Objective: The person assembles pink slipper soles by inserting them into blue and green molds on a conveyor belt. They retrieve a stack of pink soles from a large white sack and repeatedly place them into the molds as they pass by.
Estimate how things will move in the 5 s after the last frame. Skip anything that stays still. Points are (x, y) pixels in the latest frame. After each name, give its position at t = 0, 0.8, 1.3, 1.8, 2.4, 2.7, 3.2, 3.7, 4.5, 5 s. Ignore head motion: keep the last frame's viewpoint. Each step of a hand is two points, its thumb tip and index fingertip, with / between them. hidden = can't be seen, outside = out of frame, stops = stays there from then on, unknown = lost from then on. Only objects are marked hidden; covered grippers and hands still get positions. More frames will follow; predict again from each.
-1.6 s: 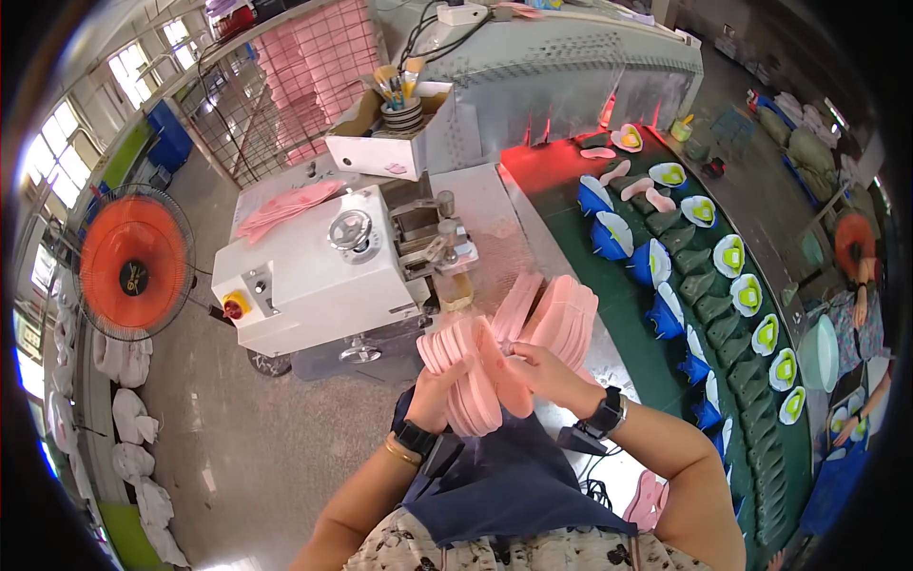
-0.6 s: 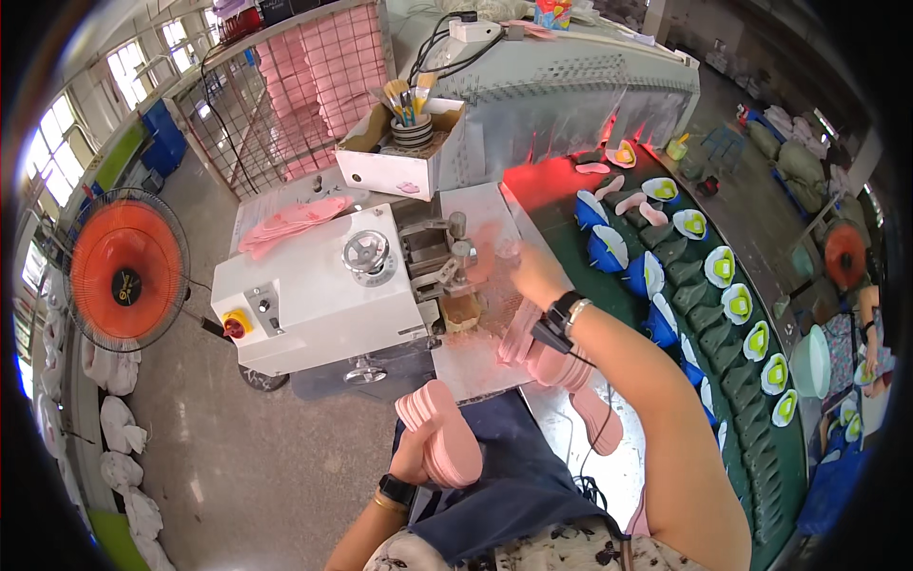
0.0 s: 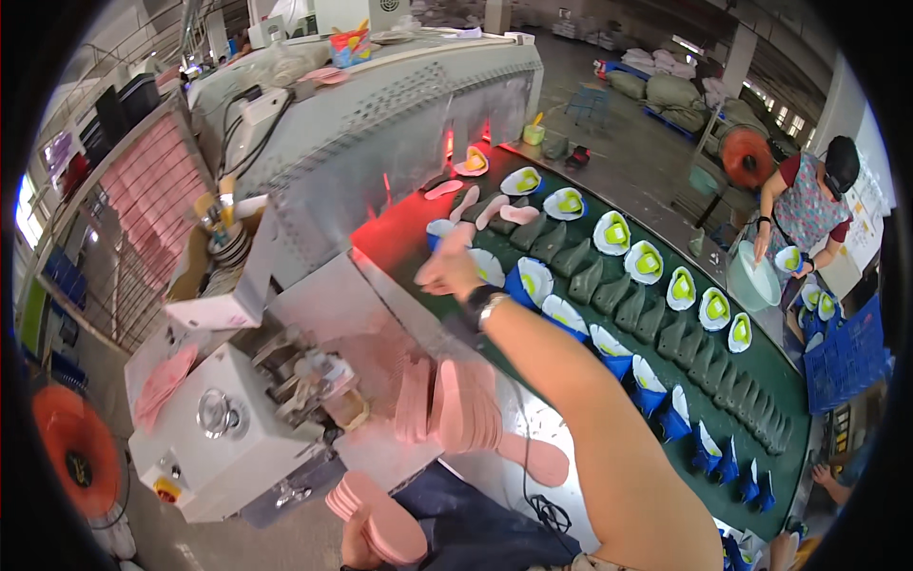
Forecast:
stack of pink insoles: (377, 518) (416, 489) (377, 526) (392, 520) (394, 520) (394, 540) (381, 552) (372, 508) (395, 539) (396, 567)
pink insole: (447, 253) (547, 225) stops
pink insole: hidden hidden (387, 505) (412, 536) (411, 489) (364, 398) (352, 343) (585, 241) (572, 231) (572, 231)
left hand: (356, 508)/(373, 498) (408, 485)/(410, 465) (364, 514)/(382, 499) (388, 506)/(390, 487) (384, 507)/(389, 491) (371, 526)/(393, 514) (354, 540)/(372, 523) (353, 504)/(373, 494) (386, 527)/(401, 510) (382, 555)/(407, 541)
right hand: (437, 268)/(438, 276) (428, 475)/(435, 468) (382, 479)/(381, 464) (408, 512)/(408, 490) (413, 457)/(408, 444) (372, 372)/(379, 350) (363, 356)/(366, 350) (561, 254)/(562, 257) (405, 511)/(406, 486) (381, 401)/(388, 366)

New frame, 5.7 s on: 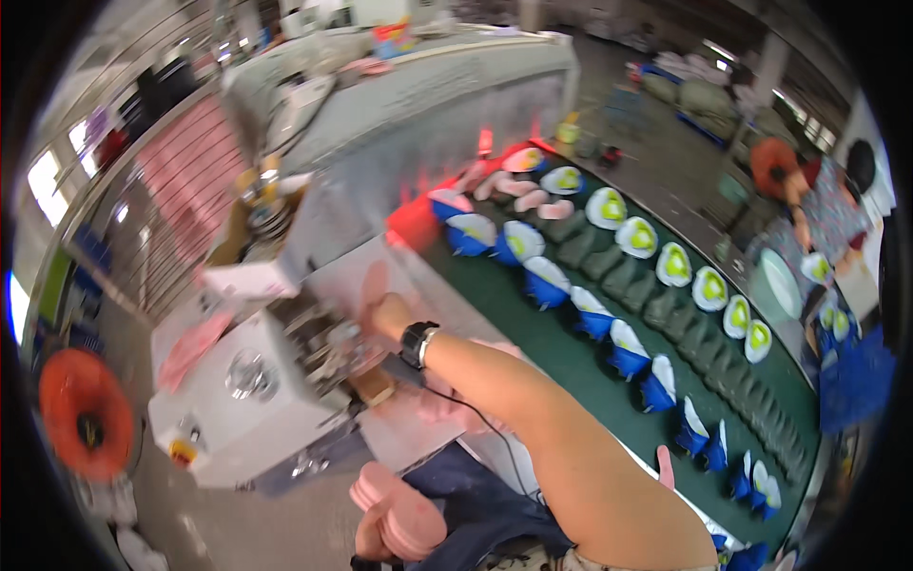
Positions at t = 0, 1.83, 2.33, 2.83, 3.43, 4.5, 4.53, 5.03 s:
stack of pink insoles: (399, 511) (417, 516) (403, 505) (405, 493) (414, 522) (404, 518) (404, 514) (415, 505)
pink insole: (374, 293) (565, 222) stops
pink insole: hidden (386, 348) (475, 253) (591, 228) stops
pink insole: hidden hidden hidden hidden (440, 461) (509, 256) (547, 248) (608, 255)
left hand: (383, 505)/(398, 493) (408, 509)/(422, 496) (381, 494)/(405, 489) (388, 485)/(401, 475) (413, 517)/(418, 493) (379, 510)/(404, 506) (380, 506)/(406, 502) (400, 496)/(415, 479)
right hand: (372, 315)/(378, 312) (417, 339)/(415, 322) (455, 278)/(456, 283) (527, 238)/(524, 237) (436, 444)/(437, 440) (472, 290)/(479, 289) (504, 277)/(508, 275) (514, 299)/(507, 296)

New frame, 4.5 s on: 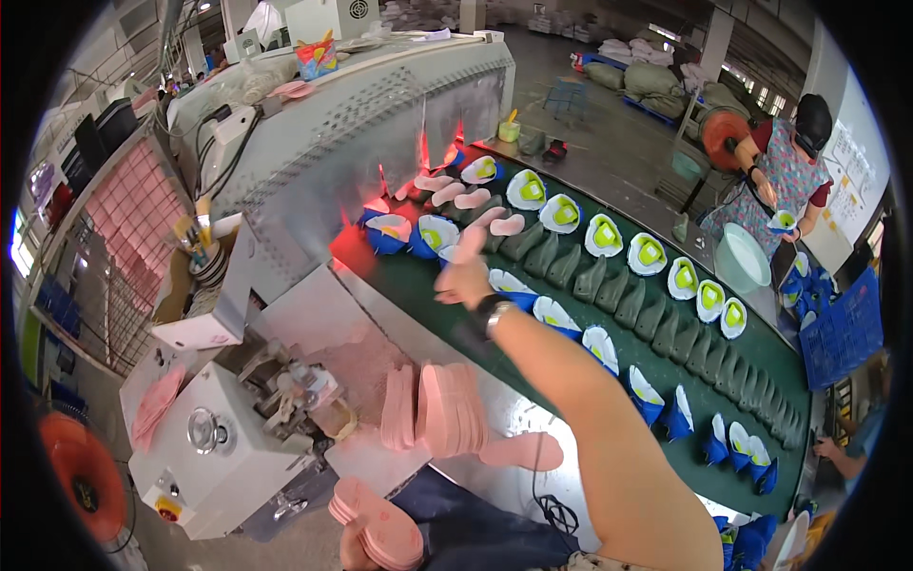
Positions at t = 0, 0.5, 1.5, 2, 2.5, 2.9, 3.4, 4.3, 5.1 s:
stack of pink insoles: (377, 522) (380, 512) (383, 548) (390, 536) (386, 531) (399, 522) (380, 555) (390, 540) (426, 523)
pink insole: (465, 251) (527, 245) stops
pink insole: hidden hidden (345, 393) (465, 267) (554, 241) stops
pink insole: hidden hidden hidden hidden hidden (412, 524) (348, 408) (531, 258) (581, 256)
left hand: (352, 518)/(376, 511) (363, 505)/(376, 487) (367, 544)/(383, 530) (359, 533)/(384, 530) (363, 519)/(389, 515) (390, 510)/(400, 496) (368, 553)/(389, 532) (370, 536)/(384, 523) (412, 520)/(427, 509)
right hand: (431, 285)/(436, 282) (437, 307)/(430, 304) (364, 363)/(369, 350) (438, 301)/(446, 306) (487, 267)/(484, 265) (413, 498)/(406, 485) (350, 393)/(356, 368) (499, 280)/(499, 287) (433, 500)/(444, 490)

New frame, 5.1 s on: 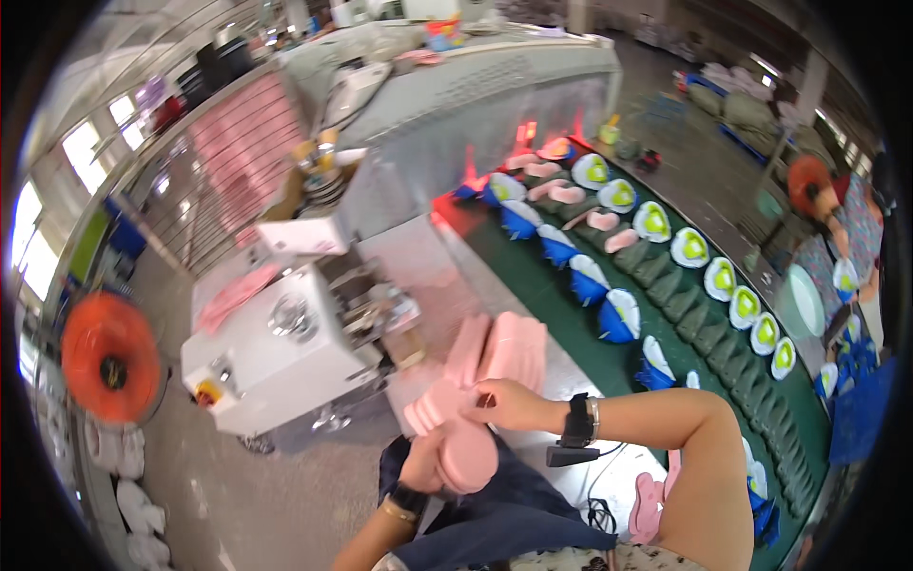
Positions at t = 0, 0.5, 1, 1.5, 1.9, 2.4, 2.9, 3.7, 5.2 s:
stack of pink insoles: (452, 435) (415, 477) (391, 482) (424, 453) (430, 451) (419, 483) (410, 483) (415, 453) (396, 486)
pink insole: hidden (405, 328) (408, 276) (646, 264) (653, 238) stops
pink insole: hidden hidden hidden hidden hidden (421, 372) (403, 335) (684, 266) (650, 256)
left hand: (442, 429)/(457, 424) (409, 471)/(427, 458) (381, 476)/(398, 466) (411, 446)/(428, 442) (422, 446)/(435, 436) (416, 473)/(437, 459) (398, 480)/(415, 470) (402, 444)/(418, 443) (382, 483)/(400, 472)
right hand: (465, 409)/(475, 405) (416, 317)/(422, 314) (415, 310)/(419, 308) (625, 271)/(626, 276) (504, 302)/(501, 311) (435, 339)/(439, 333) (442, 303)/(445, 295) (661, 280)/(663, 279) (434, 291)/(438, 287)

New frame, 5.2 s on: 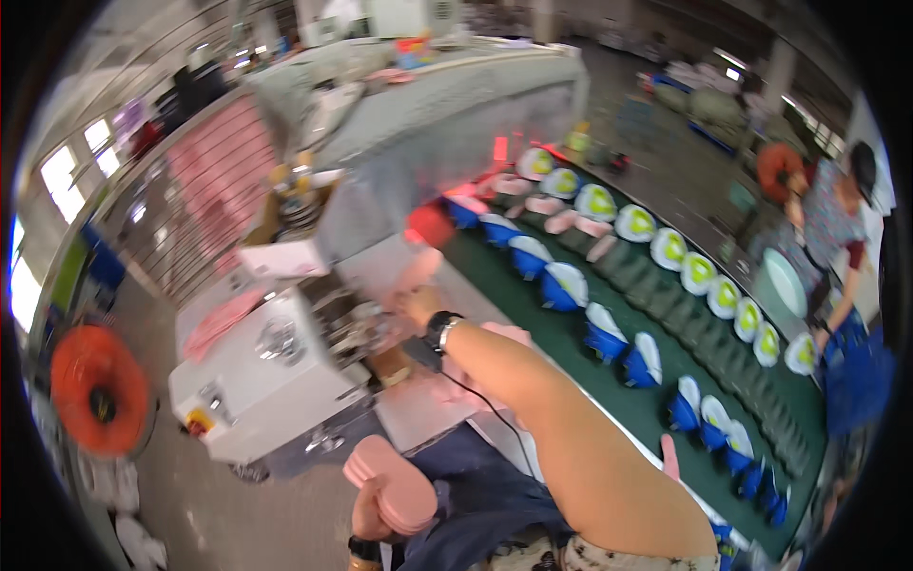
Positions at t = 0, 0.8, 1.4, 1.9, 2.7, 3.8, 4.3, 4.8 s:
stack of pink insoles: (391, 484) (414, 457) (403, 470) (400, 478) (406, 492) (406, 496) (399, 496) (410, 487)
pink insole: (415, 276) (601, 239) stops
pink insole: hidden hidden (417, 436) (390, 329) (533, 254) (617, 255) stops
pink insole: hidden hidden hidden hidden hidden (399, 382) (395, 343) (565, 266)
left hand: (378, 482)/(392, 470) (402, 452)/(421, 445) (394, 451)/(410, 441) (393, 474)/(414, 456) (397, 484)/(414, 470) (400, 486)/(417, 473) (387, 493)/(407, 475) (396, 480)/(413, 463)
right hand: (396, 303)/(399, 299) (476, 321)/(471, 320) (415, 429)/(422, 419) (407, 331)/(414, 319) (511, 276)/(518, 281) (409, 363)/(412, 361) (413, 328)/(417, 319) (533, 276)/(534, 277)

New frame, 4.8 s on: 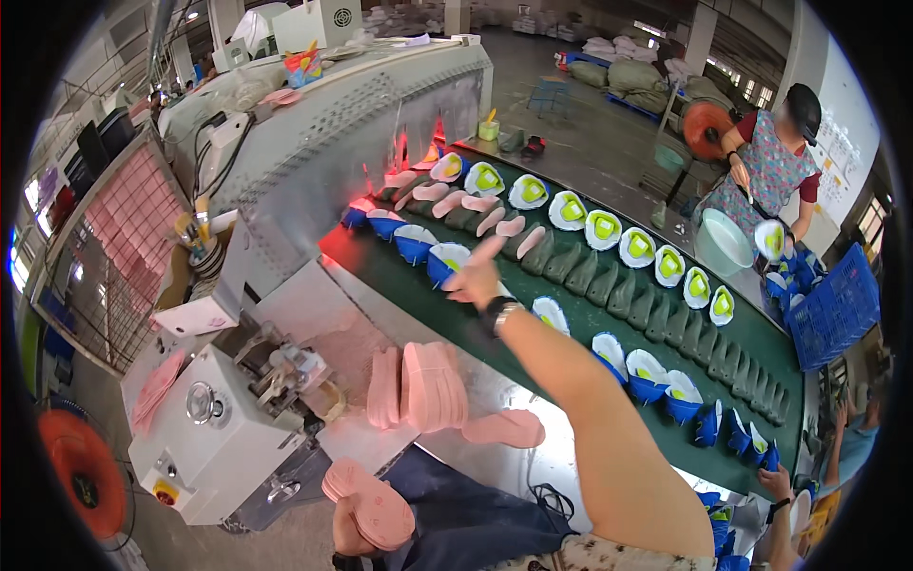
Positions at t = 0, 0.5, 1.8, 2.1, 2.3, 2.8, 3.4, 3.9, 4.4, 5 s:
stack of pink insoles: (369, 502) (376, 497) (356, 521) (375, 505) (375, 494) (397, 480) (371, 530) (357, 526) (384, 500) (377, 510)
pink insole: (476, 261) (556, 240) stops
pink insole: hidden hidden (314, 317) (530, 264) (586, 270) (576, 257) stops
pink insole: hidden hidden hidden hidden hidden hidden (298, 361) (347, 306) (612, 275) (594, 275)
left hand: (354, 499)/(367, 479) (364, 487)/(376, 476) (344, 520)/(358, 507) (361, 501)/(375, 486) (361, 489)/(378, 477) (388, 477)/(400, 465) (361, 527)/(378, 510) (344, 520)/(360, 503) (369, 504)/(384, 488) (366, 494)/(381, 482)
right hand: (448, 275)/(450, 275) (484, 270)/(483, 268) (325, 342)/(329, 342) (505, 273)/(514, 273) (571, 283)/(581, 280) (402, 459)/(416, 452) (356, 355)/(358, 340) (356, 306)/(359, 309) (576, 281)/(579, 277) (386, 438)/(386, 437)

